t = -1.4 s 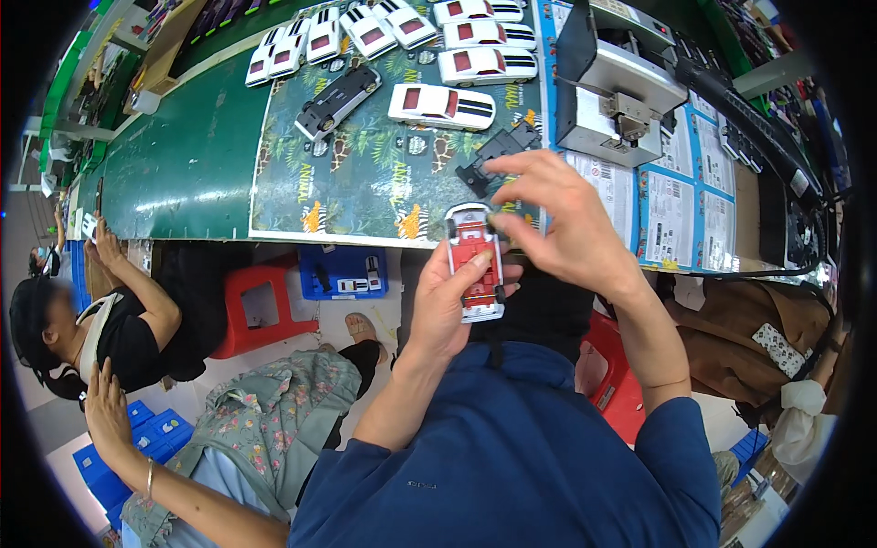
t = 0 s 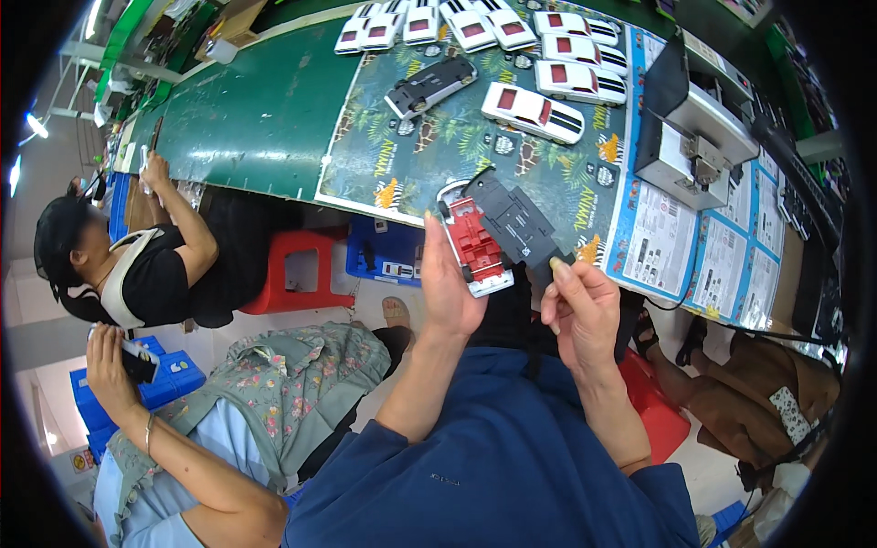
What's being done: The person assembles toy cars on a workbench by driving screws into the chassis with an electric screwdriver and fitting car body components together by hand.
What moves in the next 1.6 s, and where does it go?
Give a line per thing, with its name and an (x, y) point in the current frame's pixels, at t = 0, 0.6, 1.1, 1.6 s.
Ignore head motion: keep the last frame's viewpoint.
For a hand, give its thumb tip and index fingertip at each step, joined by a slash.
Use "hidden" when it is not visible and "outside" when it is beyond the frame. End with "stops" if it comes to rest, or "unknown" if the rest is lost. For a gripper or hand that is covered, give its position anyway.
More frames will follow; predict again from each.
white toy car body with red interior: (474, 240) (473, 244) (472, 249) (497, 261)
black toy car chassis plate: (519, 227) (473, 245) (472, 249) (498, 261)
left hand: (422, 218)/(475, 196) (428, 233)/(479, 212) (468, 237)/(477, 217) (496, 241)/(511, 230)
right hand: (564, 266)/(554, 280) (511, 289)/(495, 294) (507, 310)/(510, 310) (511, 302)/(509, 312)

